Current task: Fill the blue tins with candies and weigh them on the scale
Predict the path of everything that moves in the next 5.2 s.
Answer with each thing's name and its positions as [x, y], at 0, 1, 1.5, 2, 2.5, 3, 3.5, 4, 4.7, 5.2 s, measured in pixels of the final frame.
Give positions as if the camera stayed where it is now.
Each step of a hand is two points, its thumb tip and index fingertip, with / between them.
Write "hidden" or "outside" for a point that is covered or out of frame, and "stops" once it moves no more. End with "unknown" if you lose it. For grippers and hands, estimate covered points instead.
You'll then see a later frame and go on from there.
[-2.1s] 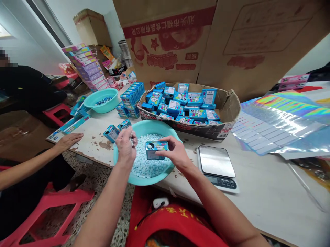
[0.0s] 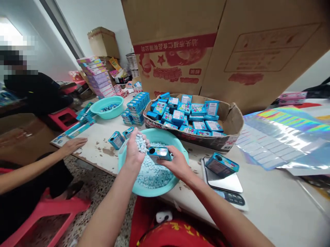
blue candy tin: [159, 153] [156, 155] [157, 154] [169, 145] [168, 147] [156, 160] [155, 159] [157, 153] [175, 160] [300, 201]
left hand: [139, 129]/[139, 136] [146, 134]/[145, 139] [146, 134]/[145, 141] [177, 162]/[175, 158] [155, 180]/[153, 180] [142, 141]/[141, 146] [143, 137]/[142, 143] [143, 135]/[144, 143] [146, 146]/[147, 146] [170, 149]/[171, 149]
right hand: [158, 160]/[161, 153] [157, 161]/[158, 152] [159, 160]/[160, 153] [167, 150]/[172, 144] [167, 151]/[171, 147] [157, 167]/[159, 161] [155, 165]/[159, 160] [156, 162]/[158, 156] [177, 170]/[181, 159] [295, 202]/[309, 202]

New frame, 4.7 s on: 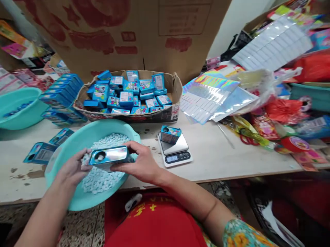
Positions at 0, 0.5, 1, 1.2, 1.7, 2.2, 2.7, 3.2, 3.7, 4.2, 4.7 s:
blue candy tin: [170, 134] [170, 134] [170, 134] [170, 135] [112, 137] [157, 129] [174, 134] [174, 134] [174, 134] [163, 130] [112, 133]
blue candy tin: [110, 156] [214, 142] [208, 144] stops
left hand: [83, 150]/[82, 150] [114, 142]/[115, 141] [145, 129]/[145, 127] [140, 129]/[138, 127] [89, 140]/[95, 142] [104, 158]/[104, 153] [111, 160]/[109, 154] [117, 156]/[114, 150] [119, 155]/[116, 150] [111, 139]/[117, 139] [93, 144]/[96, 146]
right hand: [110, 169]/[117, 152] [211, 145]/[219, 140] [199, 146]/[224, 136] [172, 139]/[179, 130] [111, 141]/[101, 137] [153, 136]/[158, 124] [188, 139]/[198, 125] [238, 143]/[244, 140] [233, 144]/[238, 142] [163, 134]/[164, 127] [112, 144]/[100, 148]

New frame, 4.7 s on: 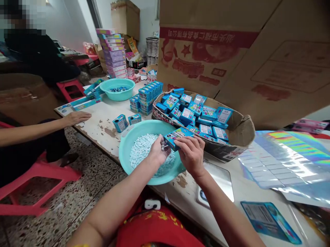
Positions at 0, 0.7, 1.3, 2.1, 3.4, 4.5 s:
blue candy tin: [178, 137] [227, 169] [231, 174] [231, 174] [179, 139] [116, 131]
left hand: [160, 136]/[163, 139] [154, 136]/[155, 138] [157, 145]/[160, 142] [173, 147]/[176, 145] [164, 133]/[167, 138] [218, 156]/[213, 157]
right hand: [180, 146]/[173, 144] [231, 175]/[239, 171] [274, 210]/[290, 208] outside [185, 147]/[180, 139] [313, 236]/outside

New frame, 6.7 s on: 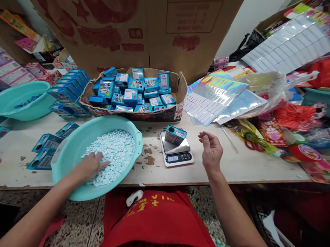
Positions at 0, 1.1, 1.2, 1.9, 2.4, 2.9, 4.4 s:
blue candy tin: [175, 136] [104, 153] [104, 153] [111, 149] [163, 135] [178, 137] [173, 136]
left hand: [111, 162]/[106, 161] [62, 131]/[67, 140] [66, 132]/[71, 140] [54, 131]/[65, 142] [106, 163]/[107, 155] [113, 166]/[112, 158] [110, 176]/[112, 175]
right hand: [205, 137]/[204, 133] [100, 160]/[99, 149] [99, 161]/[99, 149] [106, 155]/[109, 143] [162, 141]/[170, 130] [191, 135]/[195, 126] [177, 139]/[183, 133]

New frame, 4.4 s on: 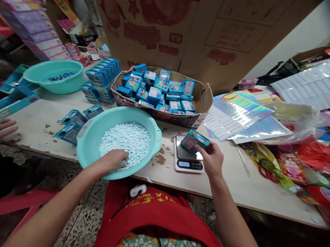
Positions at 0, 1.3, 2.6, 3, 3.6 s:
blue candy tin: [194, 142] [128, 138] [87, 109] [87, 109] hidden
blue candy tin: hidden hidden [163, 80] [171, 135] [149, 137]
teal basin of pale candies: [119, 142] [119, 142] [119, 142] [121, 143] [95, 150]
left hand: [125, 162]/[126, 163] [122, 134]/[127, 128] [119, 136]/[118, 132] [90, 138]/[76, 130] [66, 153]/[49, 148]
right hand: [197, 146]/[203, 141] [132, 143]/[133, 134] [161, 85]/[165, 83] [177, 132]/[172, 128] [151, 131]/[150, 128]

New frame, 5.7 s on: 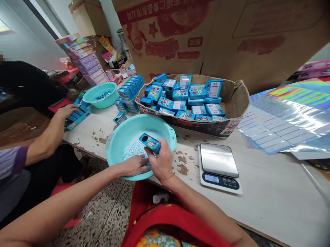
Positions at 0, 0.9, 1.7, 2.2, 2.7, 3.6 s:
blue candy tin: [150, 143] [137, 151] [140, 148] [149, 143] [148, 136] [142, 144]
left hand: [149, 169]/[149, 166] [119, 129]/[121, 135] [129, 127]/[131, 135] [148, 163]/[141, 157] [140, 149]/[140, 148] [123, 123]/[126, 131]
right hand: [147, 148]/[154, 143] [136, 154]/[138, 147] [137, 153]/[140, 146] [148, 147]/[151, 141] [147, 140]/[149, 133] [139, 149]/[140, 140]

